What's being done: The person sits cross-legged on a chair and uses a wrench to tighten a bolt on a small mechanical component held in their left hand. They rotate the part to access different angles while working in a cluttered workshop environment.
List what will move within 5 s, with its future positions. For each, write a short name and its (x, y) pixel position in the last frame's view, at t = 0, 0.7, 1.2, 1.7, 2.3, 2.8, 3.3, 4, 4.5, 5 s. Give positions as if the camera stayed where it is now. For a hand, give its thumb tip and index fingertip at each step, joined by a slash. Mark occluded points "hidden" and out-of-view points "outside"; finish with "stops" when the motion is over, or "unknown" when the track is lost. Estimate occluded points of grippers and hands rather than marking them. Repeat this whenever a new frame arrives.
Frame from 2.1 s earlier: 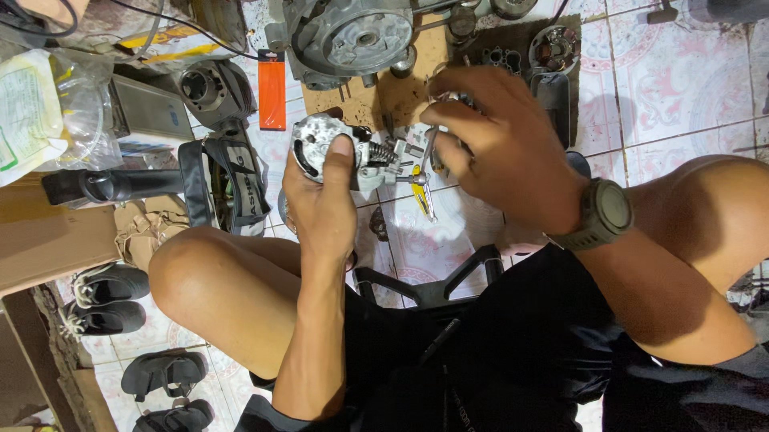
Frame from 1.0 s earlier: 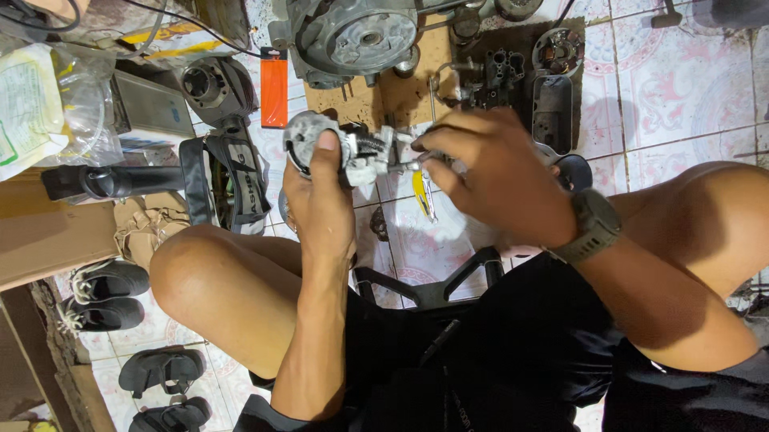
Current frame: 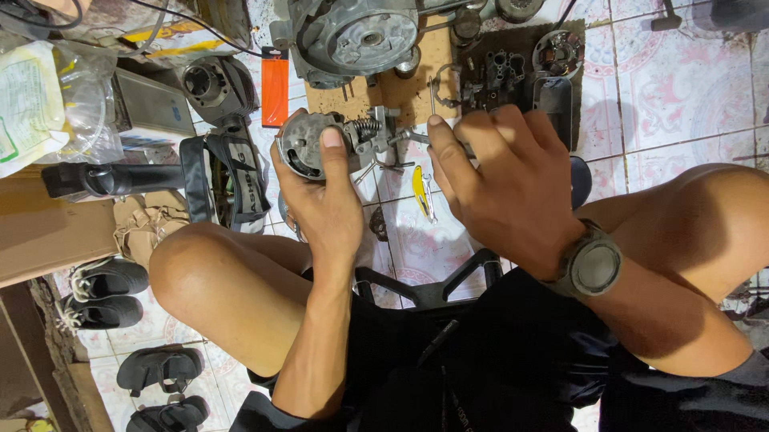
round metal engine part with spring: (329, 145) (341, 144) (336, 145) (337, 146) (339, 146) (341, 146) (332, 144) (352, 129) (366, 133) (379, 135)
L-shaped socket wrench: (423, 139) (426, 138) (429, 133) (460, 140) (474, 140) (474, 140) (506, 113) hidden hidden hidden
small metal bolt: hidden hidden (404, 148) (410, 151) (411, 152) (411, 155) (448, 121) hidden hidden hidden
left hand: (326, 135)/(301, 122) (333, 137)/(318, 114) (327, 139)/(311, 110) (331, 136)/(318, 111) (334, 137)/(323, 112) (336, 136)/(329, 108) (321, 135)/(303, 110) (346, 104)/(350, 106) (364, 115)/(365, 121) (378, 118)/(376, 121)
right hand: (435, 136)/(434, 121) (431, 159)/(421, 153) (423, 139)/(430, 159) (424, 156)/(411, 144) (423, 157)/(414, 151) (424, 151)/(419, 164) (450, 131)/(444, 116) (513, 134)/(525, 145) (487, 167)/(490, 171) (489, 160)/(490, 157)

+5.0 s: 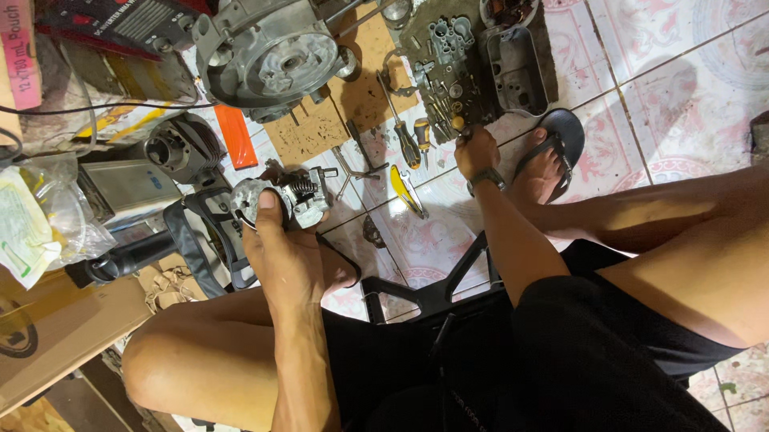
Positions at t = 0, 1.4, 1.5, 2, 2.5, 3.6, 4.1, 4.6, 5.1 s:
round metal engine part with spring: (276, 202) (211, 255) (214, 255) (206, 262) (202, 266) (206, 253) (212, 258) (209, 236) (227, 238)
L-shaped socket wrench: hidden (289, 220) (293, 219) (302, 222) (306, 218) (288, 208) (255, 216) (248, 226) (302, 186)
left hand: (264, 190)/(273, 184) (203, 254)/(176, 223) (203, 256)/(174, 224) (207, 262)/(153, 229) (218, 265)/(143, 235) (178, 252)/(198, 227) (196, 252)/(180, 226) (194, 231)/(184, 219) (199, 232)/(214, 219)
right hand: (464, 138)/(466, 134) (295, 233)/(263, 198) (298, 231)/(266, 201) (304, 228)/(286, 239) (313, 227)/(288, 218) (297, 218)/(268, 200) (254, 169)/(242, 181) (278, 251)/(238, 225) (310, 189)/(293, 187)

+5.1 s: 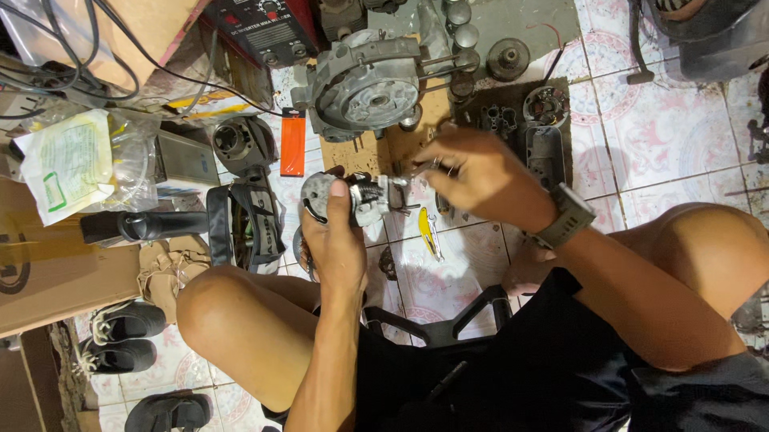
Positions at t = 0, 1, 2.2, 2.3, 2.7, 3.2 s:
round metal engine part with spring: (341, 197) (335, 190) (353, 194) (346, 194) (331, 192) (362, 200)
L-shaped socket wrench: (421, 170) (402, 169) (431, 163) (415, 173) (397, 183) (446, 153)
left hand: (333, 182)/(328, 182) (332, 179)/(301, 187) (348, 181)/(330, 177) (339, 181)/(330, 175) (321, 184)/(314, 169) (362, 185)/(337, 186)
right hand: (426, 174)/(414, 169) (429, 207)/(412, 170) (449, 165)/(441, 142) (432, 189)/(425, 172) (414, 218)/(401, 209) (456, 143)/(439, 118)

